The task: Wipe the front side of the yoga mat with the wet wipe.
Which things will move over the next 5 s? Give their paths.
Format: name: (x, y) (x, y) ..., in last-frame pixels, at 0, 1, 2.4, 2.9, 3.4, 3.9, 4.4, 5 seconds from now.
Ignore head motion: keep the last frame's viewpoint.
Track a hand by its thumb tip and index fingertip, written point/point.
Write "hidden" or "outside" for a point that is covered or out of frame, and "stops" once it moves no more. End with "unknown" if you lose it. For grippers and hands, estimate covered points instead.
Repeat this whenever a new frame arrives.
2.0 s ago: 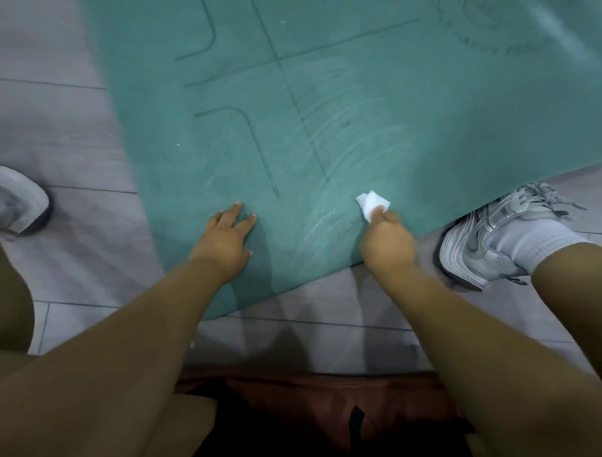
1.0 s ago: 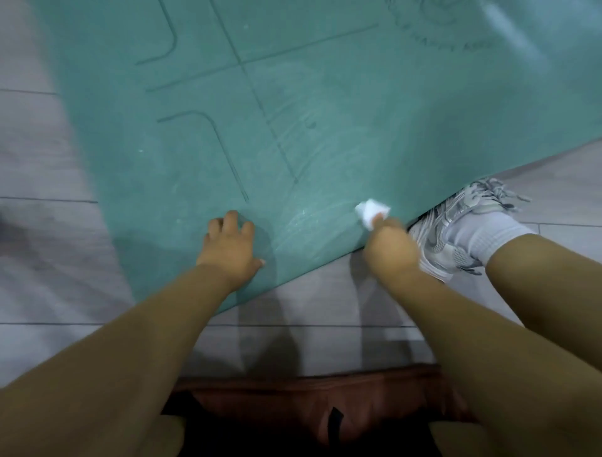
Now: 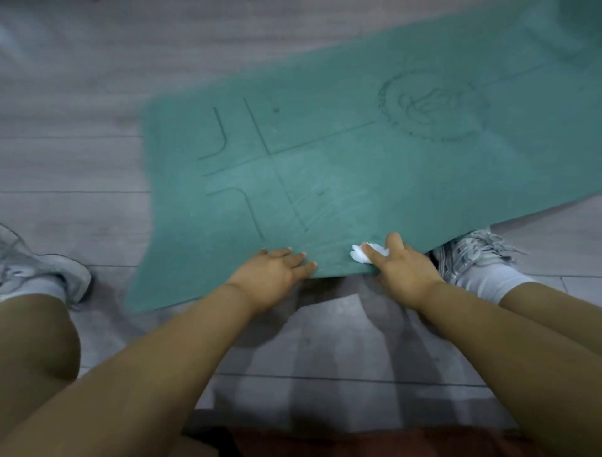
green yoga mat: (433, 106) (374, 145) (397, 145) (394, 139) stops
white wet wipe: (367, 253) (309, 234) (361, 270) (326, 187) (234, 201) (263, 205) (261, 240) (296, 236)
left hand: (295, 271)/(316, 262) (100, 284)/(123, 264) (271, 337)/(272, 317) (244, 258)/(228, 228) (242, 250)/(222, 212) stops
right hand: (378, 273)/(362, 241) (331, 254)/(316, 223) (357, 280)/(381, 286) (330, 192)/(322, 183) (245, 210)/(234, 203) (269, 214)/(260, 206) (272, 248)/(265, 245) (305, 244)/(296, 236)

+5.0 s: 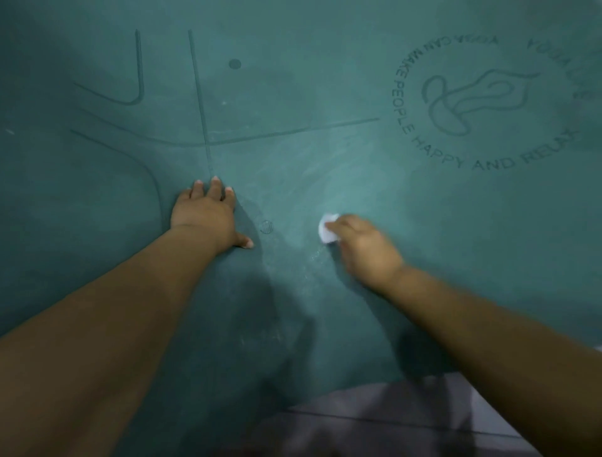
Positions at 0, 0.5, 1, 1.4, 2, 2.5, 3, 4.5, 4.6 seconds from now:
white wet wipe: (328, 228) (308, 302) (283, 355) (294, 340) (284, 386) (418, 328) (453, 303) hidden (372, 189)
left hand: (255, 240)/(229, 182) (232, 304)/(239, 260) (229, 308)/(239, 259) (231, 302)/(241, 269) (234, 316)/(257, 288) (278, 301)/(276, 277) (299, 284)/(289, 264) (299, 214)/(292, 216) (297, 210)/(291, 212)
right hand: (341, 243)/(327, 228) (307, 308)/(300, 299) (290, 357)/(281, 347) (311, 354)/(302, 340) (300, 420)/(291, 399) (427, 346)/(420, 316) (459, 324)/(453, 307) unknown

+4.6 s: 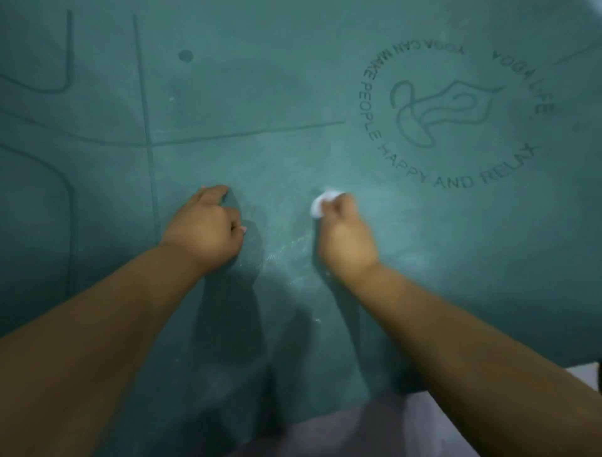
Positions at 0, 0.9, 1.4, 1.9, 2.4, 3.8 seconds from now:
white wet wipe: (325, 202) (394, 130) (362, 114) (290, 141) (348, 143) (358, 253)
left hand: (241, 223)/(236, 224) (225, 204)/(209, 171) (214, 198)/(198, 169) (214, 198)/(197, 173) (284, 189)/(270, 161) (301, 245)/(284, 202)
right hand: (315, 223)/(311, 212) (387, 150)/(391, 137) (354, 130)/(356, 118) (305, 155)/(302, 148) (369, 149)/(351, 130) (381, 269)/(364, 254)

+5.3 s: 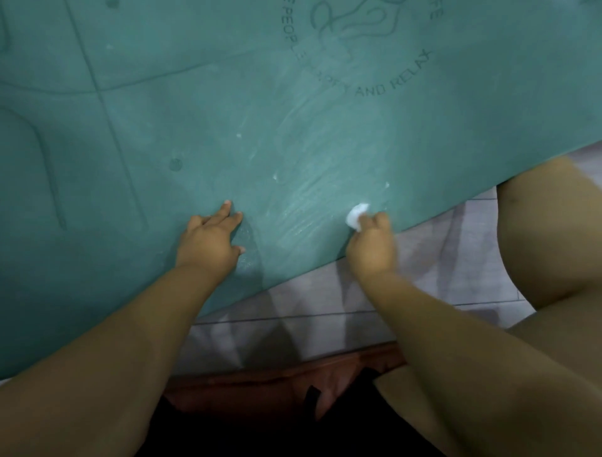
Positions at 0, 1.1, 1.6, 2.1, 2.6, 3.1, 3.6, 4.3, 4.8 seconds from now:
green yoga mat: (359, 23) (359, 23) (359, 23) (359, 21) outside outside (276, 25) (252, 73) (255, 66)
white wet wipe: (357, 216) (330, 236) (380, 207) (387, 199) (369, 139) (227, 164) (383, 183) (341, 264) (324, 172)
left hand: (242, 245)/(239, 208) (276, 248)/(255, 221) (301, 274)/(283, 225) (282, 244)/(295, 241) (195, 175)/(212, 181) (91, 220)/(125, 185) (199, 226)/(222, 204) (195, 300)/(215, 283) (197, 192)/(195, 172)
right hand: (365, 226)/(362, 211) (345, 251)/(339, 236) (396, 224)/(384, 204) (396, 230)/(367, 186) (377, 167)/(354, 149) (250, 202)/(220, 185) (390, 212)/(376, 194) (353, 281)/(333, 274) (326, 173)/(307, 162)

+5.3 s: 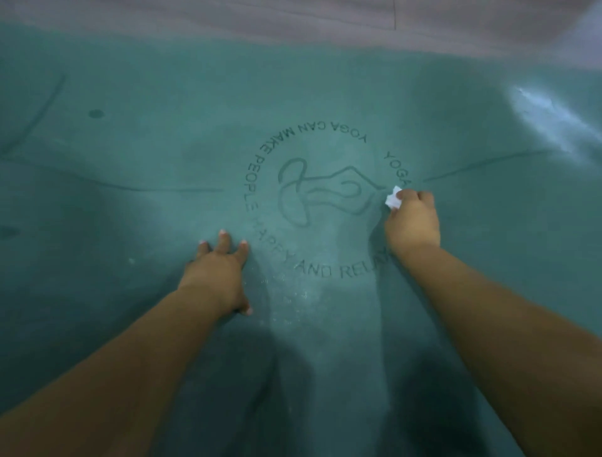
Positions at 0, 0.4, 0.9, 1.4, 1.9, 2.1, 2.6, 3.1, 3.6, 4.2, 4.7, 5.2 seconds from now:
white wet wipe: (394, 198) (294, 216) (278, 277) (285, 293) (267, 336) (380, 238) (359, 254) (377, 267) (327, 346) (314, 366) (266, 450) outside
left hand: (251, 311)/(243, 238) (255, 309)/(245, 234) (255, 309)/(245, 234) (252, 310)/(245, 235) (250, 309)/(245, 236) (250, 310)/(246, 236) (250, 309)/(245, 236) (252, 308)/(246, 240) (228, 364)/(237, 301) (227, 383)/(236, 307) (224, 380)/(234, 308) (236, 391)/(240, 335)
right hand: (401, 212)/(400, 195) (316, 223)/(306, 212) (309, 295)/(300, 281) (307, 299)/(302, 287) (289, 345)/(280, 329) (391, 252)/(385, 233) (369, 270)/(363, 256) (388, 280)/(380, 263) (345, 353)/(336, 333) (321, 383)/(315, 371) outside/(256, 437) outside

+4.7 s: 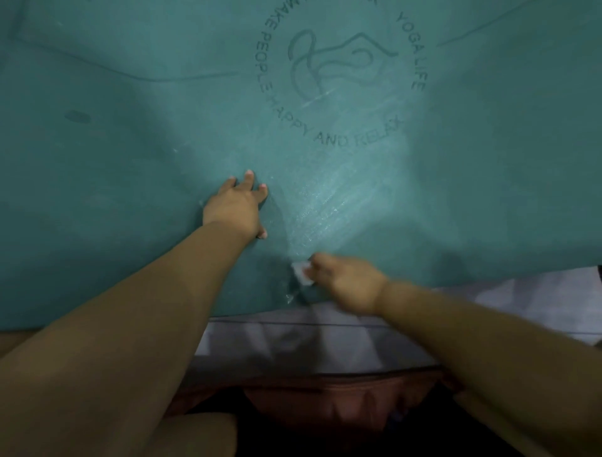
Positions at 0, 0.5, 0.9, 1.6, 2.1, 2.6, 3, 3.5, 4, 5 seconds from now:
green yoga mat: (340, 63) (340, 63) (340, 63) (340, 63) (340, 63) (340, 55) (323, 20) (230, 12) (220, 51) (214, 72)
white wet wipe: (302, 272) (297, 298) (359, 261) (363, 282) (496, 224) (486, 224) (459, 206) (386, 222) (413, 233) (364, 245)
left hand: (262, 234)/(262, 181) (273, 239)/(269, 200) (274, 235)/(271, 199) (280, 235)/(277, 205) (374, 295)/(377, 247) (347, 259)/(386, 238) (299, 221)/(349, 196) (194, 264)/(252, 232) (279, 294)/(301, 267) (273, 293)/(276, 279)
right hand: (306, 284)/(293, 268) (315, 311)/(307, 299) (364, 282)/(357, 254) (379, 296)/(363, 276) (517, 242)/(483, 213) (510, 257)/(473, 215) (486, 244)/(448, 197) (419, 251)/(374, 213) (441, 265)/(407, 235) (388, 245)/(380, 230)

